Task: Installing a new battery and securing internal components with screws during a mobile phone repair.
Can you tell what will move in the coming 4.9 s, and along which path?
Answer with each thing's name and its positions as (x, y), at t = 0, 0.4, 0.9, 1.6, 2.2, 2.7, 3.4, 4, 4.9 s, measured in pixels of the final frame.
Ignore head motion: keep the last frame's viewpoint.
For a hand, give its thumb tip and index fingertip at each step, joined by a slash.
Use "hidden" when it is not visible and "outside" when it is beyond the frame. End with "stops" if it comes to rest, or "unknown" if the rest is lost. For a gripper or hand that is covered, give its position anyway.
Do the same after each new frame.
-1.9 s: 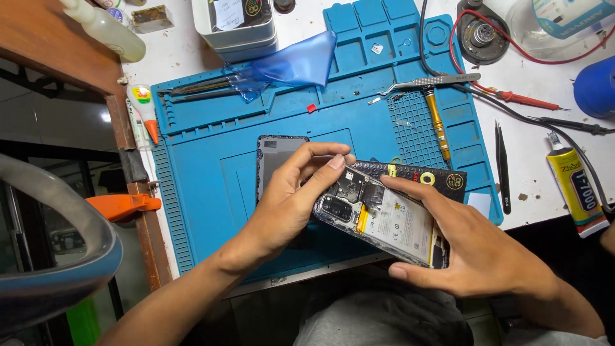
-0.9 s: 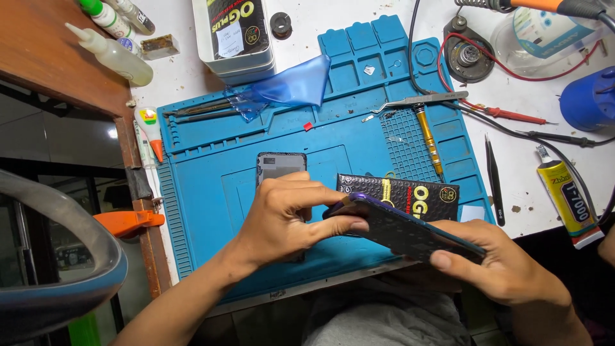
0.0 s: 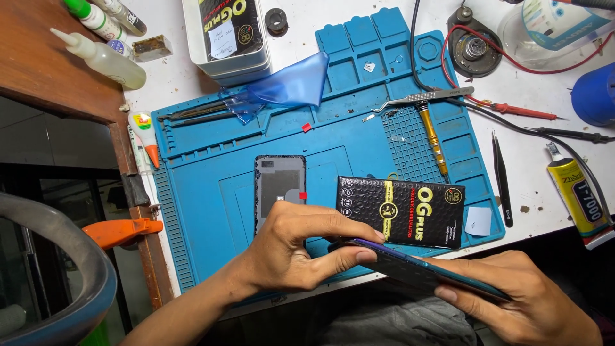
smartphone with back cover removed: (419, 269) (406, 245) (401, 240) (390, 213) (389, 211) (390, 210) (387, 208) (392, 204) (395, 202)
left hand: (372, 259)/(377, 238) (351, 210)/(357, 203) (347, 208)/(351, 202) (327, 182)/(333, 181) (348, 201)/(350, 184) (348, 203)/(350, 186) (345, 202)/(348, 183) (347, 202)/(351, 180) (342, 196)/(353, 181)
right hand: (444, 299)/(420, 257) (463, 263)/(445, 232) (467, 245)/(445, 241) (457, 256)/(451, 199) (459, 213)/(450, 164) (452, 212)/(445, 160) (437, 216)/(438, 158) (423, 227)/(456, 152) (435, 221)/(464, 153)

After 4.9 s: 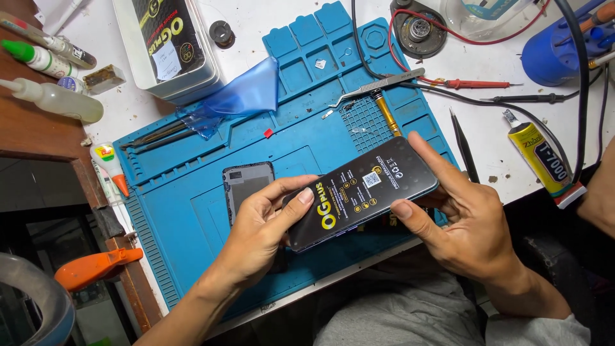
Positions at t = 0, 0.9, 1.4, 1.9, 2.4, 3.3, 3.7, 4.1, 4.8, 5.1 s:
smartphone with back cover removed: (359, 194) (358, 192) (359, 193) (360, 206) (372, 209) (396, 231) (396, 235) (397, 228) (397, 218) (394, 224)
left hand: (307, 197)/(320, 180) (304, 194)/(317, 176) (306, 198)/(312, 173) (314, 204)/(329, 189) (326, 223)/(323, 201) (346, 265)/(329, 248) (348, 265)/(332, 242) (338, 244)/(328, 229) (325, 228)/(321, 227) (319, 228)/(321, 228)
right hand: (399, 207)/(417, 136) (415, 195)/(420, 141) (444, 207)/(433, 145) (424, 224)/(432, 168) (412, 217)/(421, 158) (435, 231)/(424, 217) (438, 233)/(432, 216) (437, 227)/(433, 211) (439, 250)/(432, 232) (436, 257)/(433, 233)

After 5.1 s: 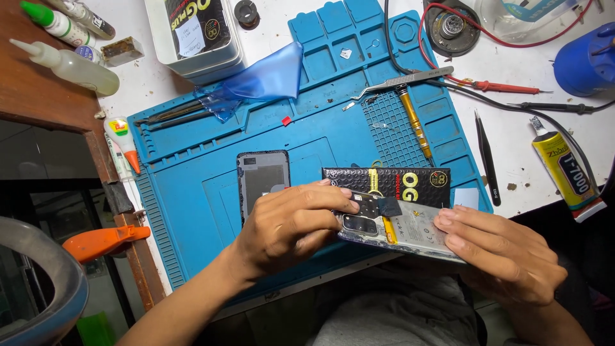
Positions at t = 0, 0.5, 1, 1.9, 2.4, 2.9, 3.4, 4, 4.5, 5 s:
smartphone with back cover removed: (411, 225) (401, 212) (387, 201) (354, 184) (349, 181) stops
gold precision screwdriver: (415, 123) (415, 123) (415, 123) (431, 102) (419, 106) (390, 93) (432, 111) (457, 127) stops
black OG Plus bubble sleeve: (386, 196) (386, 196) (386, 196) (366, 192) (363, 187) stops
left hand: (335, 223)/(337, 223) (338, 207)/(335, 178) (346, 231)/(339, 169) (336, 229)/(289, 177) (337, 230)/(294, 174) (338, 228)/(293, 175) (340, 232)/(296, 171) (343, 225)/(308, 168) stops
right hand: (451, 261)/(450, 238) (424, 232)/(435, 215) (413, 234)/(401, 216) (433, 108)/(439, 93) (412, 118)/(451, 97) (384, 102)/(424, 85) (426, 108)/(492, 107) (447, 124)/(514, 117) stops

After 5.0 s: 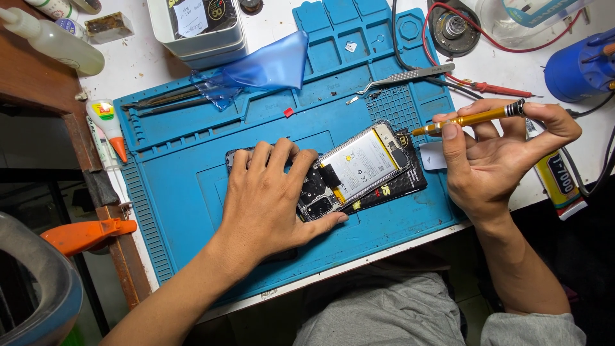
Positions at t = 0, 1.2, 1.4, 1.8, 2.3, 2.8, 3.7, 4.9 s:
gold precision screwdriver: (465, 120) (431, 120) (423, 115) (421, 114) (448, 82) (408, 89) (486, 147) (481, 166)
right hand: (452, 119)/(523, 112) (416, 132)/(465, 102) (410, 132)/(451, 97) (402, 133)/(448, 98) (423, 86)/(493, 71) (389, 95)/(436, 76) (454, 142)/(530, 146) (452, 163)/(526, 174)

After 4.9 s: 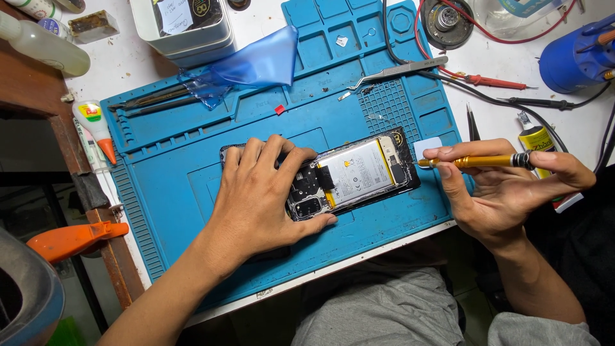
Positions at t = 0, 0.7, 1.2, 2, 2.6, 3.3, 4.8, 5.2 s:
gold precision screwdriver: (473, 161) (426, 190) (424, 195) (420, 195) (449, 192) (459, 157) (432, 153) (434, 150)
left hand: (336, 223)/(311, 157) (347, 197)/(345, 189) (344, 194)/(341, 193) (348, 194)/(342, 191) (369, 233)/(330, 168) (309, 178)/(313, 168) (343, 223)/(322, 153) (343, 223)/(322, 153)
right hand: (445, 158)/(518, 169) (400, 192)/(476, 197) (402, 195)/(477, 201) (395, 196)/(468, 207) (420, 186)/(527, 208) (433, 158)/(501, 151) (419, 196)/(478, 143) (420, 189)/(478, 136)

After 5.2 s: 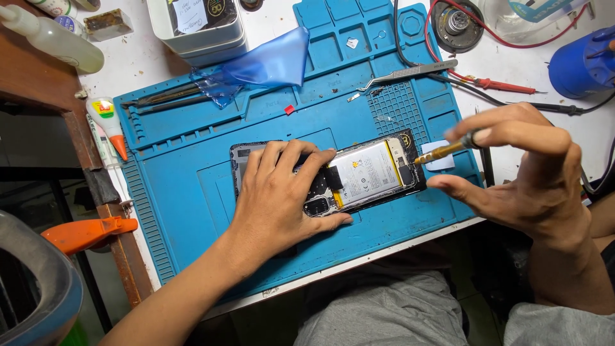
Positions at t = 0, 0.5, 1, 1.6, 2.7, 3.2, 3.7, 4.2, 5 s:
gold precision screwdriver: (444, 151) (454, 159) (449, 160) (411, 96) (479, 185) (477, 185) (474, 184) (442, 210) (439, 216)
left hand: (350, 223)/(331, 153) (350, 222)/(331, 153) (350, 222)/(331, 152) (351, 224)/(331, 154) (350, 223)/(331, 152) (350, 223)/(331, 152) (352, 226)/(332, 152) (365, 204)/(357, 190) (367, 206)/(352, 204)
right hand: (429, 189)/(489, 138) (426, 164)/(499, 153) (426, 164)/(496, 154) (388, 102)/(441, 96) (453, 188)/(478, 164) (451, 184)/(497, 159) (447, 183)/(520, 175) (413, 212)/(413, 201) (414, 218)/(521, 227)

